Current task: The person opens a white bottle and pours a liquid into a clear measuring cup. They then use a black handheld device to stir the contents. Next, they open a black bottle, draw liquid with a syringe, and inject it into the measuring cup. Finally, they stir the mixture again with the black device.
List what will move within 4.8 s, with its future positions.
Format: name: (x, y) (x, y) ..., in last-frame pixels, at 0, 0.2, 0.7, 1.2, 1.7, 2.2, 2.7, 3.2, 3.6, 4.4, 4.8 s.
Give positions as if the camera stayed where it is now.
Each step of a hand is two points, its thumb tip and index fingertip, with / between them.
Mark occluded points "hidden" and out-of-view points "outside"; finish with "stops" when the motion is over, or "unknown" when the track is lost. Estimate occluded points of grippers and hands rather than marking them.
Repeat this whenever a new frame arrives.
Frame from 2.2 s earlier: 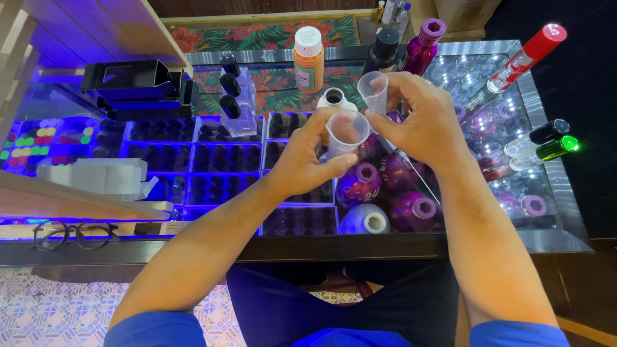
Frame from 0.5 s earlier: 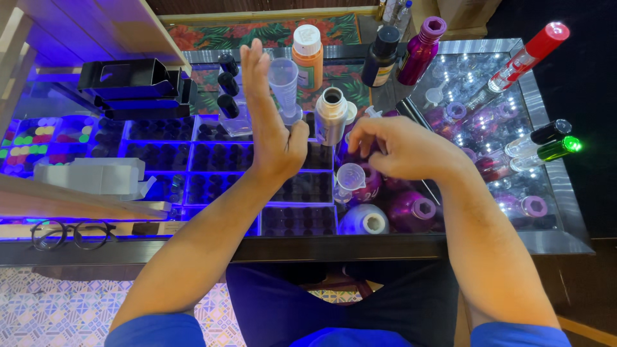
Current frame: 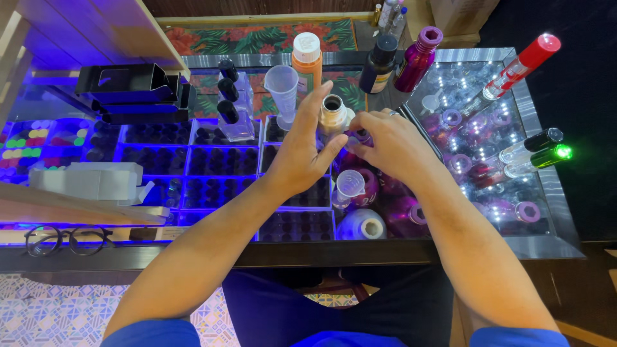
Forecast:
white metal bottle: (332, 119) (332, 119) (335, 122) (347, 129) (335, 131) (338, 130) (345, 129) (344, 138) stops
small translucent bottle plug: hidden hidden hidden hidden (357, 125) (357, 101) (347, 110) hidden hidden hidden (346, 122)
left hand: (344, 136)/(327, 84) (347, 134)/(325, 80) (351, 137)/(339, 96) (367, 132)/(360, 98) (347, 137)/(344, 108) (353, 140)/(353, 108) (352, 142)/(358, 117) (343, 113)/(361, 110) (346, 112)/(359, 111) (345, 117)/(357, 102) (340, 117)/(356, 115)
right hand: (354, 151)/(353, 129) (351, 150)/(353, 132) (359, 142)/(355, 125) (368, 141)/(369, 131) (361, 127)/(367, 120) (359, 112)/(362, 103) (346, 118)/(349, 115) (346, 110)/(345, 103) (346, 114)/(343, 112) (344, 117)/(341, 104) (356, 105)/(353, 104)

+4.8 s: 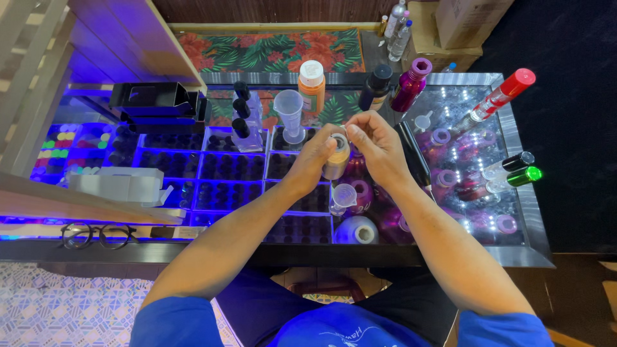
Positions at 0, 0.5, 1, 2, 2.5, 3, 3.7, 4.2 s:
white metal bottle: (335, 160) (328, 149) (330, 152) (332, 164) (332, 158) (333, 157) stops
white screw cap with red logo: hidden (344, 134) (369, 126) (355, 133) (360, 125) (337, 142) (338, 142) (339, 137)
left hand: (333, 138)/(349, 135) (347, 156)/(339, 135) (351, 157)/(348, 136) (329, 139)/(339, 139) (341, 162)/(342, 139) (354, 171)/(351, 147) (347, 160)/(345, 142) (354, 161)/(344, 133)
right hand: (348, 128)/(345, 127) (343, 149)/(346, 140) (372, 126)/(357, 119) (339, 133)/(346, 130) (361, 135)/(354, 116) (335, 156)/(337, 138) (331, 153)/(336, 131) (340, 145)/(336, 132)

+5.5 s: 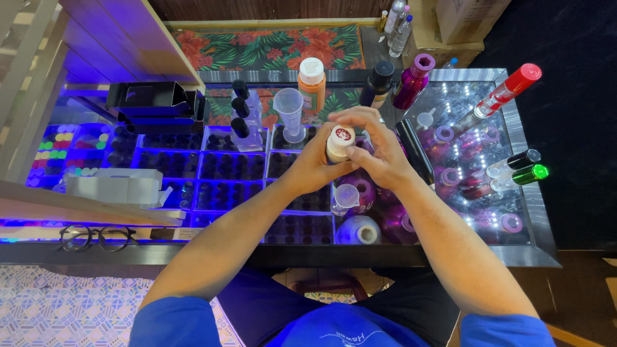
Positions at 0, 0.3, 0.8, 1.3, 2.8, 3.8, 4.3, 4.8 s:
large clear measuring cup: (290, 113) (290, 113) (290, 113) (290, 113) (300, 113) (332, 132) (336, 142) (338, 144)
white metal bottle: (336, 151) (335, 150) (344, 135) (346, 125) (346, 85) stops
white screw cap with red logo: (342, 137) (340, 134) (351, 118) (353, 104) (351, 61) stops
black handheld electric stirrer: (416, 153) (416, 153) (416, 153) (416, 153) (406, 119) (420, 126) (445, 96) (454, 94)
left hand: (357, 163)/(348, 133) (360, 161)/(350, 128) (354, 150)/(339, 109) (328, 133)/(346, 111) (313, 118)/(284, 86) (342, 144)/(333, 108) (342, 158)/(348, 128) (340, 161)/(344, 136)
right hand: (339, 148)/(337, 121) (338, 144)/(331, 122) (340, 130)/(351, 114) (342, 134)/(355, 135) (394, 122)/(404, 105) (421, 92)/(416, 87) (483, 78)/(481, 69) (496, 79)/(505, 66)

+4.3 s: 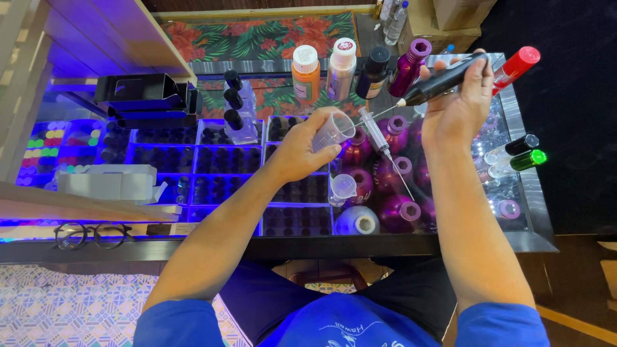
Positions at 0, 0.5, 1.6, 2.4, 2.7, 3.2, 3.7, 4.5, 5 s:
black handheld electric stirrer: (442, 82) (451, 80) (404, 94) (396, 91) (399, 95) stops
right hand: (480, 63)/(478, 53) (493, 63)/(502, 50) (439, 76)/(436, 53) (408, 82)/(430, 50) (424, 78)/(438, 53) stops

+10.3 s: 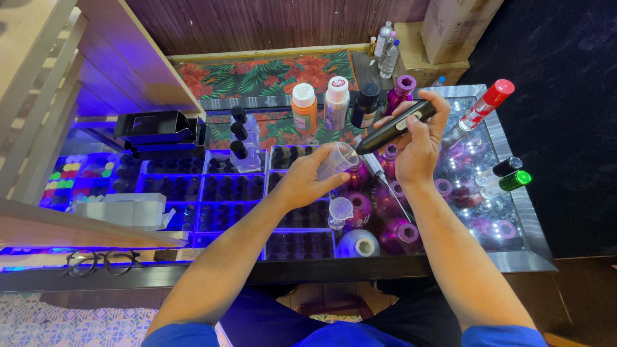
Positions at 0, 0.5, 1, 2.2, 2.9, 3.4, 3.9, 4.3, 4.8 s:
large clear measuring cup: (336, 161) (335, 161) (334, 161) (332, 161) (323, 170) (321, 171) (319, 157) (311, 147) (309, 145)
black handheld electric stirrer: (394, 128) (391, 127) (411, 117) (420, 113) (413, 117) (412, 117) (437, 111) (447, 109) (415, 108)
left hand: (348, 178)/(342, 149) (348, 178)/(344, 150) (347, 178)/(343, 150) (341, 178)/(334, 157) (328, 187)/(320, 164) (324, 189)/(317, 166) (323, 173)/(315, 149) (317, 160)/(312, 146) (320, 155)/(310, 138)
right hand: (414, 115)/(425, 95) (398, 119)/(423, 92) (419, 107)/(453, 85) (431, 103)/(463, 84) (422, 105)/(452, 85) (422, 105)/(453, 86) (455, 101)/(484, 101) (466, 102)/(488, 98) (405, 111)/(428, 78)

